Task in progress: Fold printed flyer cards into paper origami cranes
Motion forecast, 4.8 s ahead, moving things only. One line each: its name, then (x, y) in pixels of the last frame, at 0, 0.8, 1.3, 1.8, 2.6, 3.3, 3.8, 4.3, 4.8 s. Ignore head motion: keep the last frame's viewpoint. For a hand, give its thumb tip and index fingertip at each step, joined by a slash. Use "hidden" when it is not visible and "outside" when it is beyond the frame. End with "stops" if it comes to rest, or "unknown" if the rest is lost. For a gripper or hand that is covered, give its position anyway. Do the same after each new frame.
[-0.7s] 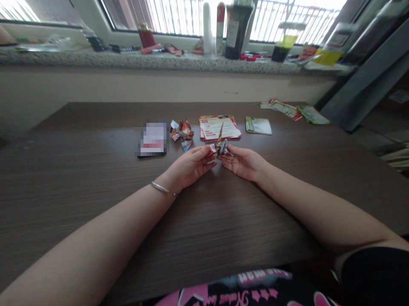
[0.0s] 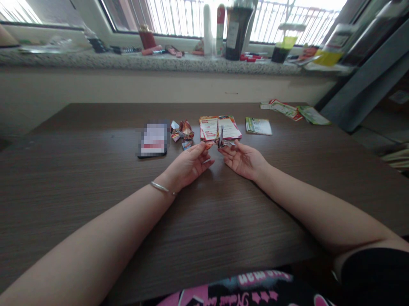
colorful folded paper crane: (220, 144) (222, 153) (222, 156) (227, 141) (191, 138) (192, 130) stops
red-bordered printed flyer sheet: (220, 128) (220, 128) (220, 128) (220, 128) (220, 128) (220, 128) (217, 124) (217, 131) (220, 160)
left hand: (207, 141)/(209, 146) (206, 146)/(204, 152) (196, 139)/(196, 151) (204, 162)/(200, 162) (189, 166)/(176, 164) (191, 165)/(179, 164) (193, 165)/(183, 162) (193, 165)/(184, 162) (190, 163)/(187, 153)
right hand: (232, 140)/(227, 142) (226, 150)/(225, 141) (226, 149)/(228, 150) (232, 139)/(235, 141) (196, 134)/(198, 136) (210, 137)/(210, 129) (208, 139)/(212, 137) (221, 140)/(221, 142) (235, 177)/(232, 180)

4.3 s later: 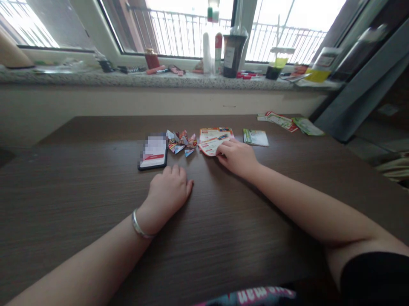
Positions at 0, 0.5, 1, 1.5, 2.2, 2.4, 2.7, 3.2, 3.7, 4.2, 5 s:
red-bordered printed flyer sheet: (215, 144) (218, 174) (220, 185) (229, 197) (234, 202) (234, 204) (232, 203) (228, 201) (226, 199) (224, 197) (218, 201)
left hand: (192, 180)/(183, 176) (189, 178)/(186, 167) (203, 188)/(206, 172) (207, 203)/(217, 186) (210, 205)/(224, 194) (210, 206)/(224, 189) (213, 206)/(224, 188) (213, 206)/(220, 184) (213, 205)/(222, 187) (213, 196)/(218, 181) (208, 185)/(210, 178)
right hand: (219, 155)/(219, 156) (232, 192)/(229, 194) (240, 202)/(236, 204) (249, 199)/(247, 202) (231, 189)/(229, 189) (228, 187)/(226, 185) (230, 183)/(229, 182) (236, 197)/(224, 186) (231, 197)/(221, 182) (227, 196)/(219, 181) (223, 200)/(215, 186)

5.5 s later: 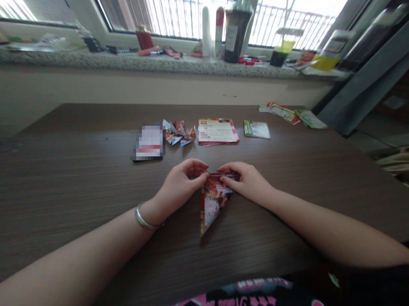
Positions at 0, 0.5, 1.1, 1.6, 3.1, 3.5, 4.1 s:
red-bordered printed flyer sheet: (214, 195) (212, 189) (212, 190) (212, 190) (214, 176) (220, 171) (223, 176)
left hand: (211, 175)/(207, 169) (213, 176)/(209, 172) (213, 176)/(212, 174) (213, 177)/(213, 174) (213, 166)/(210, 168) (225, 158)/(221, 159) (223, 168)/(219, 168)
right hand: (222, 179)/(217, 174) (223, 174)/(221, 174) (222, 174)/(222, 176) (222, 175)/(222, 177) (228, 170)/(222, 169) (223, 161)/(224, 162) (226, 169)/(225, 168)

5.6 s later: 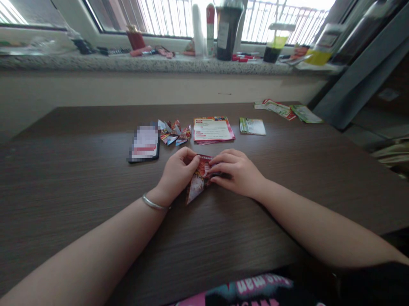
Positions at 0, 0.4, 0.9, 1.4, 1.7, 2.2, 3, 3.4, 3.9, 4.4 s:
red-bordered printed flyer sheet: (202, 174) (199, 177) (200, 177) (207, 179) (208, 179) (208, 180) (201, 183) (200, 183) (200, 183) (202, 178)
left hand: (200, 158)/(198, 162) (198, 160)/(196, 164) (195, 161)/(193, 166) (201, 162)/(200, 167) (202, 165)/(201, 166) (202, 165)/(202, 166) (197, 167)/(197, 168) (195, 165)/(195, 167) stops
right hand: (212, 179)/(210, 174) (211, 184)/(202, 176) (210, 182)/(202, 172) (216, 163)/(215, 161) (217, 163)/(215, 165) (217, 163)/(216, 165) (210, 179)/(207, 178) (208, 185)/(203, 182) (208, 184)/(208, 183) (215, 188)/(217, 189)

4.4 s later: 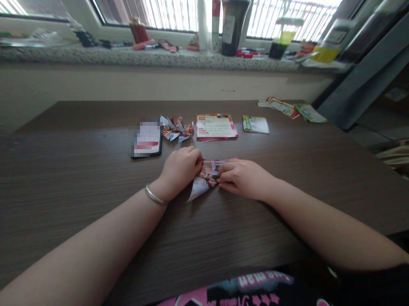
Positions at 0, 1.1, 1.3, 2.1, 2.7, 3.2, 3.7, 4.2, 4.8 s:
red-bordered printed flyer sheet: (207, 175) (214, 158) (215, 155) (215, 156) (217, 158) (217, 159) (217, 159) (222, 154) (222, 156)
left hand: (199, 161)/(198, 163) (211, 165)/(212, 164) (214, 174)/(216, 172) (211, 178)/(216, 170) (202, 178)/(204, 175) (192, 180)/(192, 181) unknown
right hand: (220, 185)/(222, 186) (219, 174)/(219, 174) (220, 171)/(220, 171) (222, 173)/(219, 171) (233, 167)/(235, 170) (247, 166)/(248, 168) (254, 162)/(255, 165) (227, 175)/(218, 166) (229, 172)/(221, 167)

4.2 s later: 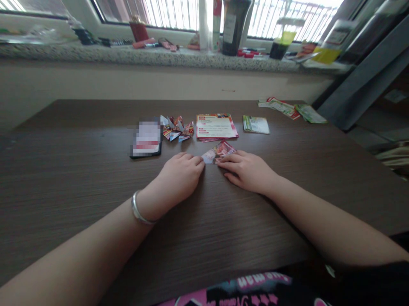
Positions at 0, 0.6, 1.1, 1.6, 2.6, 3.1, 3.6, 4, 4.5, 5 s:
red-bordered printed flyer sheet: (222, 154) (222, 156) (219, 155) (219, 157) (218, 159) (213, 161) (216, 170) (216, 170) (216, 174) (215, 169)
left hand: (199, 171)/(204, 167) (187, 168)/(189, 170) (209, 176)/(218, 169) (200, 172)/(209, 170) (185, 163)/(191, 163) (201, 180)/(211, 166) (208, 177)/(217, 169) (200, 179)/(210, 164) (208, 191)/(216, 169) (209, 178)/(212, 167)
right hand: (227, 174)/(217, 165) (228, 172)/(220, 167) (228, 171)/(218, 167) (237, 165)/(229, 166) (252, 159)/(247, 164) (251, 156)/(244, 159) (225, 173)/(223, 166) (223, 181)/(220, 164) (225, 191)/(218, 163) (224, 184)/(220, 177)

